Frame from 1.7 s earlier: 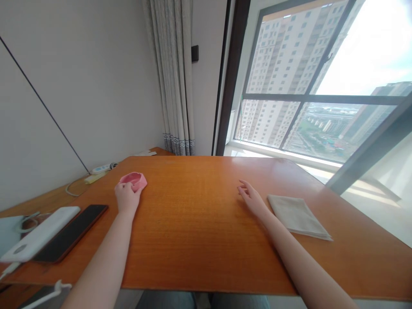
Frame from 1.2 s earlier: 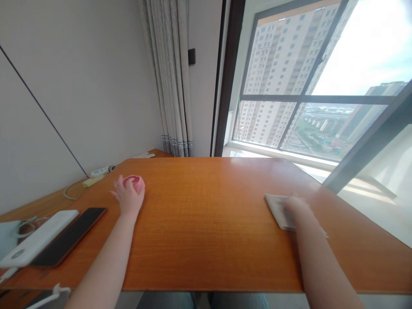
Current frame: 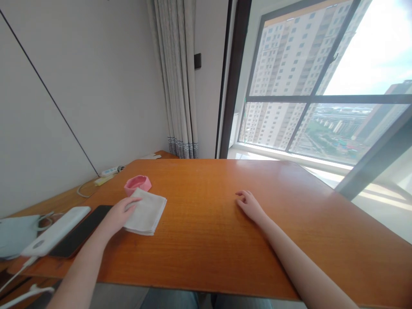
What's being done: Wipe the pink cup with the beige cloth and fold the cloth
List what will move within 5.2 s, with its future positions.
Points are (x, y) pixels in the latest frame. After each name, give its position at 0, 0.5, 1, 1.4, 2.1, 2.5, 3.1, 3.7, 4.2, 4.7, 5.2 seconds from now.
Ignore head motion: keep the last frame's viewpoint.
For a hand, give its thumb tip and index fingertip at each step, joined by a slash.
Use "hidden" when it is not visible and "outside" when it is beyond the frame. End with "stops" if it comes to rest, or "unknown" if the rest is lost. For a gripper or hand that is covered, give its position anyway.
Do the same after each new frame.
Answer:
pink faceted cup: (138, 185) (138, 185) (138, 185) (138, 185) (138, 185) (138, 185) (213, 187) (213, 195) stops
beige cloth: (145, 212) (121, 217) (121, 217) (121, 217) (121, 217) (121, 217) (121, 217) (121, 217) (121, 217) (125, 217) (139, 213)
left hand: (134, 206)/(139, 200) (152, 199)/(154, 194) (219, 194)/(221, 197) (219, 197)/(221, 201) (165, 174)/(168, 174) (148, 186)/(145, 187) (219, 200)/(215, 198) (220, 207)/(218, 205) (173, 189)/(174, 187) (115, 215)/(116, 209) (134, 210)/(126, 204)
right hand: (238, 200)/(236, 195) (232, 201)/(226, 198) (220, 196)/(217, 197) (221, 198)/(217, 201) (221, 200)/(215, 199) (220, 200)/(215, 200) (228, 184)/(223, 180) (223, 189)/(219, 187) (223, 188)/(219, 185) stops

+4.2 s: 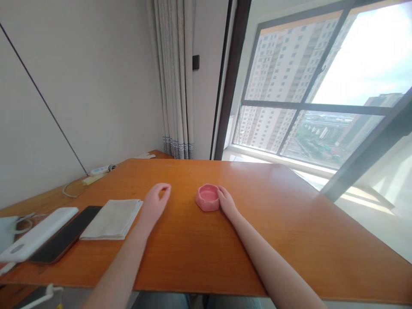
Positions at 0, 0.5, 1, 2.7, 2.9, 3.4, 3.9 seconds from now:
pink faceted cup: (208, 197) (208, 197) (208, 197) hidden (205, 188) (203, 186) (204, 184)
beige cloth: (114, 219) (117, 218) (132, 214) (212, 196) (210, 194) (212, 195) (210, 192)
left hand: (168, 190)/(170, 188) (107, 216)/(108, 210) (127, 211)/(119, 205) unknown
right hand: (218, 190)/(214, 187) (218, 190)/(218, 183) (218, 190)/(217, 185) (207, 201)/(206, 201) (204, 199)/(204, 200) stops

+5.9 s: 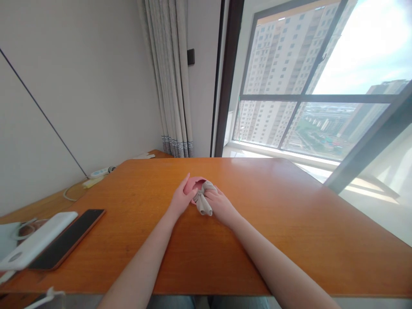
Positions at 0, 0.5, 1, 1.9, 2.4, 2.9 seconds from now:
pink faceted cup: (197, 189) (195, 187) (196, 188) (195, 186) (201, 192) (208, 198)
beige cloth: (205, 197) (204, 197) (203, 198) (200, 196) (206, 191) (220, 186)
right hand: (202, 202)/(201, 202) (202, 202)/(200, 203) (201, 204)/(199, 204) (203, 202)/(198, 200) (206, 197)/(207, 179) (216, 187)/(213, 180)

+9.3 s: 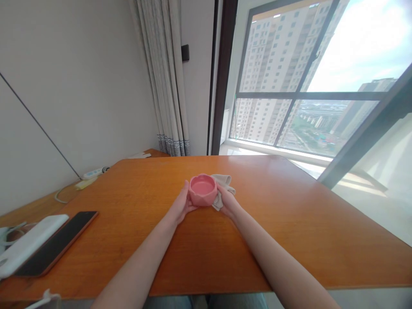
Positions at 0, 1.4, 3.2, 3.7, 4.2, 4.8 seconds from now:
pink faceted cup: (203, 190) (207, 196) (256, 182) (266, 182) (266, 184) (268, 185)
beige cloth: (222, 188) (222, 185) (204, 205) (207, 205) (187, 205) (186, 205)
left hand: (193, 183)/(199, 187) (201, 190)/(206, 192) (214, 225)/(214, 211) (200, 193)/(199, 196) (158, 203)/(151, 210) (155, 204)/(154, 203)
right hand: (212, 183)/(210, 182) (214, 184)/(213, 186) (262, 179)/(261, 175) (276, 180)/(273, 178) (278, 181)/(277, 181) (214, 219)/(210, 217)

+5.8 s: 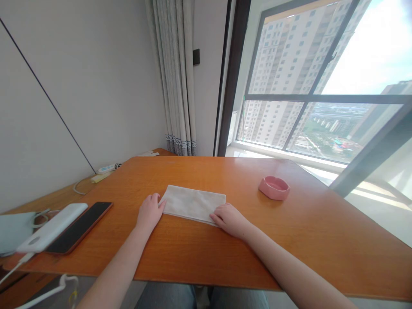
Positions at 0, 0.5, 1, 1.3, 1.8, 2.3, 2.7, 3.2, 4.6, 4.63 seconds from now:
beige cloth: (193, 204) (193, 205) (198, 211) (196, 210) (196, 208) (211, 204) (210, 207) (218, 211) (296, 223) (298, 224)
left hand: (164, 200)/(161, 200) (169, 199)/(167, 191) (188, 205)/(185, 193) (173, 203)/(165, 199) (172, 204)/(169, 207) (208, 194)/(212, 187) (229, 207)/(235, 202) (219, 203)/(222, 196) (166, 234)/(170, 229) (166, 235)/(171, 229)
right hand: (211, 216)/(217, 224) (209, 221)/(208, 203) (214, 205)/(216, 194) (213, 208)/(217, 195) (215, 209)/(215, 194) (223, 200)/(218, 194) (229, 198)/(222, 195) (228, 204)/(228, 199) (301, 211)/(303, 206) (303, 213)/(304, 207)

